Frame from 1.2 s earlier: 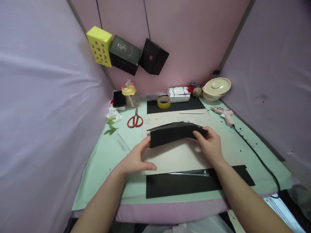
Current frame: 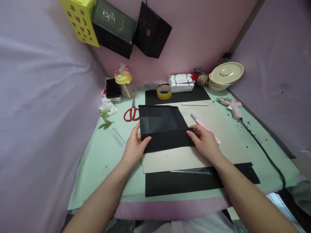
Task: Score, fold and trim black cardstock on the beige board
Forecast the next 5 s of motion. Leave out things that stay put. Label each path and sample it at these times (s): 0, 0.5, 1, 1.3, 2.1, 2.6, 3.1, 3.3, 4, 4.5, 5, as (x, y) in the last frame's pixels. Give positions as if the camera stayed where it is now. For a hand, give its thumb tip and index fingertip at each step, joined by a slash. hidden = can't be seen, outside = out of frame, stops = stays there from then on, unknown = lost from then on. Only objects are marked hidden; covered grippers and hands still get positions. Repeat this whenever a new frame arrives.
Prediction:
folded black cardstock: (164, 129) (165, 120) (176, 127) (178, 128) (178, 136) (179, 137) (180, 137) (180, 151) (173, 131) (170, 125) (171, 124)
left hand: (151, 136)/(141, 122) (153, 135)/(144, 119) (156, 142)/(153, 128) (156, 144)/(153, 139) (152, 138)/(147, 136) (152, 138)/(151, 132) (151, 146)/(156, 145) (150, 146)/(156, 146) (149, 155)/(165, 146) (156, 140)/(148, 146) (172, 160)/(175, 145)
right hand: (187, 131)/(188, 130) (192, 129)/(196, 122) (200, 124)/(200, 122) (203, 125)/(204, 125) (200, 126)/(200, 125) (200, 127)/(202, 125) (211, 141)/(215, 135) (219, 147)/(214, 146) (199, 149)/(190, 145) (190, 137)/(200, 141) (190, 137)/(197, 135)

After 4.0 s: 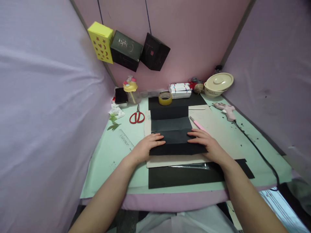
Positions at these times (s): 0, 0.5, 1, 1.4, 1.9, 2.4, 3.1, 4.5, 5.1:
folded black cardstock: (173, 131) (170, 126) (171, 125) (171, 124) (172, 125) (171, 123) (173, 124) (178, 132) (176, 135)
pink craft knife: (200, 127) (200, 127) (200, 127) (200, 127) (204, 129) (210, 129) (212, 144) (217, 164) (214, 165)
left hand: (152, 152)/(166, 144) (158, 139)/(151, 144) (172, 156)/(175, 143) (174, 162)/(175, 144) (174, 159)/(174, 150) (185, 134)/(184, 124) (182, 135)/(185, 127) (194, 181)/(201, 152) (200, 187)/(200, 152)
right hand: (197, 146)/(188, 142) (188, 137)/(197, 140) (188, 137)/(195, 135) (190, 137)/(194, 135) (205, 132)/(204, 126) (211, 131)/(210, 133) (215, 146)/(206, 141) (227, 173)/(214, 164) (221, 175)/(209, 164)

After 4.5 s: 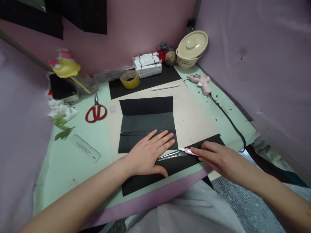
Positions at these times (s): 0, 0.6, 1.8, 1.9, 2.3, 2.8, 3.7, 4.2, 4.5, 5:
folded black cardstock: (147, 124) (145, 129) (142, 131) (142, 131) (143, 132) (142, 133) (130, 135) stops
pink craft knife: (191, 153) (188, 156) (186, 156) (185, 156) (183, 158) (181, 160) (182, 169) (172, 174) (174, 175) (175, 174)
left hand: (170, 178)/(176, 142) (176, 183)/(175, 141) (164, 166)/(165, 145) (163, 165)/(165, 145) (162, 164)/(165, 144) (162, 164)/(166, 145) (145, 137)/(152, 126) (149, 137)/(151, 127) (150, 138)/(151, 127) (153, 142)/(151, 127)
right hand: (202, 158)/(190, 150) (196, 162)/(185, 153) (193, 163)/(183, 152) (192, 163)/(182, 153) (189, 165)/(179, 154) (188, 168)/(179, 156) (188, 178)/(176, 163) (179, 184)/(168, 168) (181, 185)/(168, 170) (180, 182)/(169, 166)

